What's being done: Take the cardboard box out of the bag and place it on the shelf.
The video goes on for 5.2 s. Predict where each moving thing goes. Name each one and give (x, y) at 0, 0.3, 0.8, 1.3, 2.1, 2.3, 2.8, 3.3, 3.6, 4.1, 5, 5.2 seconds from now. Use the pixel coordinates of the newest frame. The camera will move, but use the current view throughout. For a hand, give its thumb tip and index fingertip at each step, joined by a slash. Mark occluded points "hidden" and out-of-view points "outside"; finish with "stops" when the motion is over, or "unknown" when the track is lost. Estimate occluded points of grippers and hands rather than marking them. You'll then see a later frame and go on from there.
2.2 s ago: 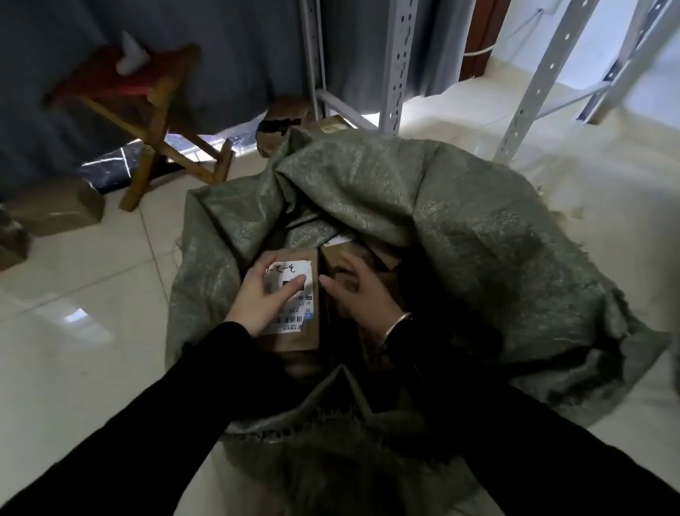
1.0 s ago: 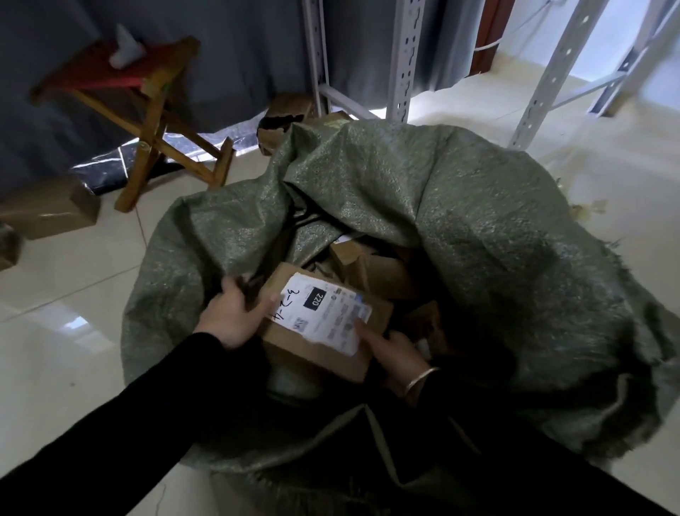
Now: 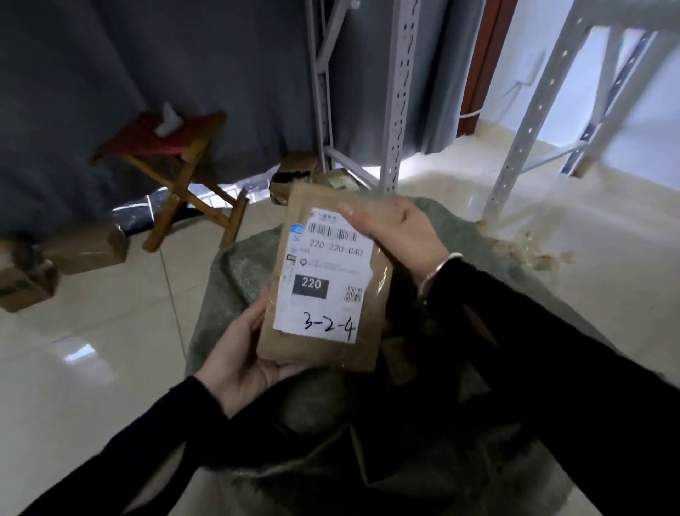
large cardboard box labeled 3-2-4: (327, 279) (330, 185) outside hidden hidden hidden hidden hidden hidden hidden hidden hidden
left hand: (272, 291)/(307, 301) (274, 170)/(315, 184) unknown
right hand: (339, 209)/(359, 211) (353, 105)/(368, 94) unknown

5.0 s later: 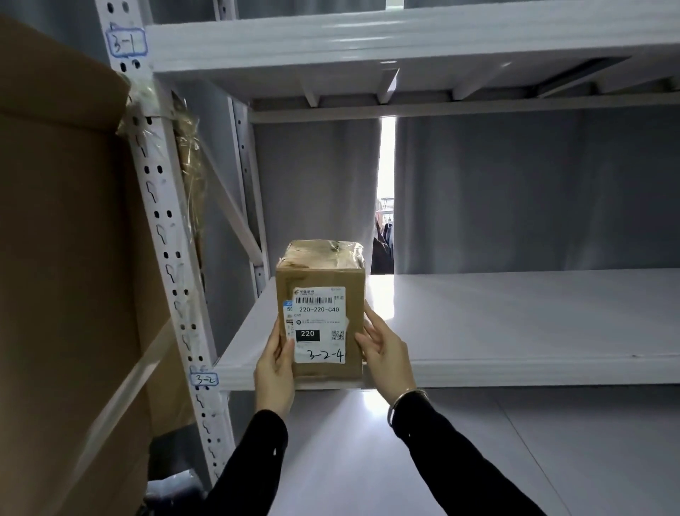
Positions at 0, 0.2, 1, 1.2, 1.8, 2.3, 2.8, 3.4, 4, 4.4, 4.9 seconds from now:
large cardboard box labeled 3-2-4: (321, 312) (325, 303) (337, 287) stops
left hand: (291, 339)/(283, 314) (296, 327)/(289, 306) (308, 291)/(284, 269) (318, 292)/(283, 266) outside outside outside outside outside outside outside
right hand: (359, 337)/(361, 299) (361, 326)/(361, 294) (358, 281)/(382, 257) (369, 284)/(395, 254) outside unknown

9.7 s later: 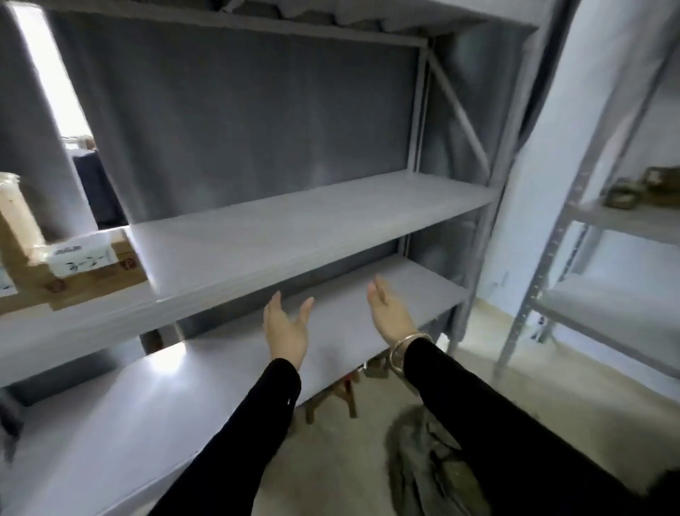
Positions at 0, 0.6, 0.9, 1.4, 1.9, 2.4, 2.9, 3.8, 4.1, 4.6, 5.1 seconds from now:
narrow cardboard box labeled 3-2-6: hidden (480, 477) (480, 477) (480, 477) (470, 482) (501, 380) (566, 172) (460, 82) (273, 99) outside outside
left hand: (309, 298)/(277, 289) (565, 343)/(529, 334) (556, 378)/(530, 375) (477, 500)/(459, 465) (469, 495)/(445, 475) (492, 379)/(494, 387) (552, 158)/(559, 183) (498, 51)/(423, 45) (251, 195)/outside outside outside
right hand: (370, 283)/(375, 271) (620, 346)/(614, 338) (569, 368)/(571, 365) (487, 492)/(492, 488) (474, 502)/(476, 499) (507, 382)/(504, 370) (583, 161)/(570, 150) (531, 47)/(469, 69) outside/(256, 65) outside outside

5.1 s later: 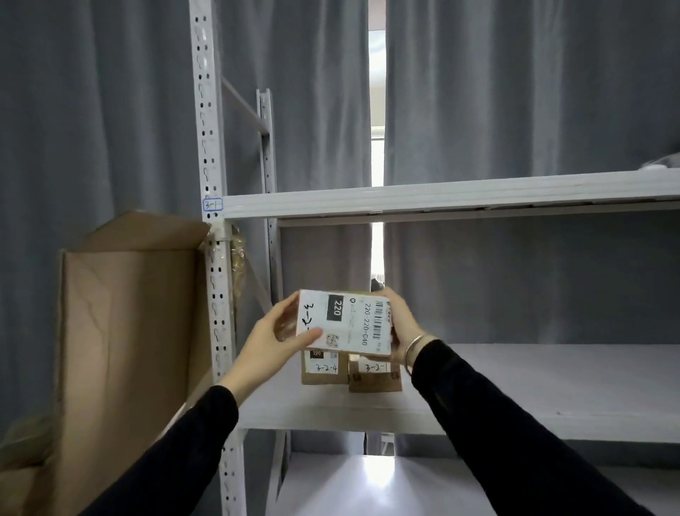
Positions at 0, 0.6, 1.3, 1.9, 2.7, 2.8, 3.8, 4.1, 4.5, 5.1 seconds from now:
narrow cardboard box labeled 3-2-6: (344, 322) (290, 302) (291, 246) (320, 394) (442, 370) (434, 374) (411, 354) (414, 353) (414, 354) (406, 350)
left hand: (320, 326)/(300, 288) (281, 319)/(292, 319) (279, 256)/(287, 264) (307, 408)/(318, 419) (434, 376)/(442, 376) (427, 381)/(432, 379) (411, 370)/(412, 377) (410, 376)/(397, 376) (416, 374)/(411, 368) (411, 365)/(403, 359)
right hand: (368, 296)/(368, 315) (314, 257)/(304, 262) (320, 259)/(314, 253) (348, 412)/(345, 399) (462, 381)/(458, 370) (453, 386)/(450, 372) (426, 377)/(424, 356) (432, 381)/(429, 359) (427, 377)/(425, 357) (414, 378)/(415, 360)

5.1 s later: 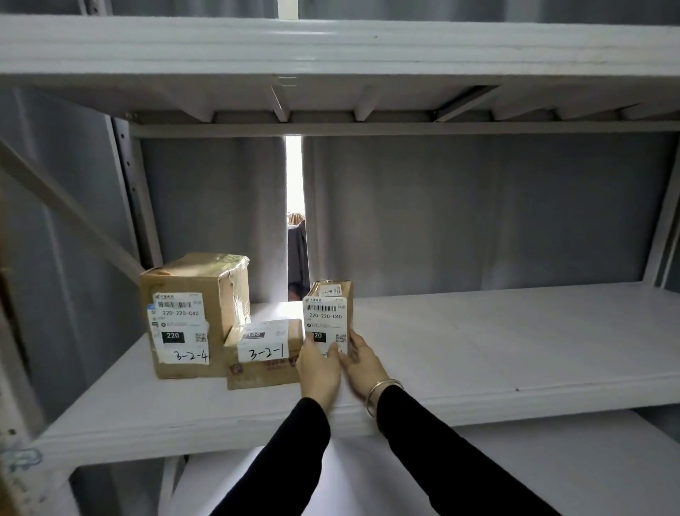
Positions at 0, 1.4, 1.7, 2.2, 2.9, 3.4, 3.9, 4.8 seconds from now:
left hand: (332, 342)/(322, 332) outside outside outside outside outside outside outside
right hand: (337, 356)/(341, 329) outside outside outside outside outside outside outside

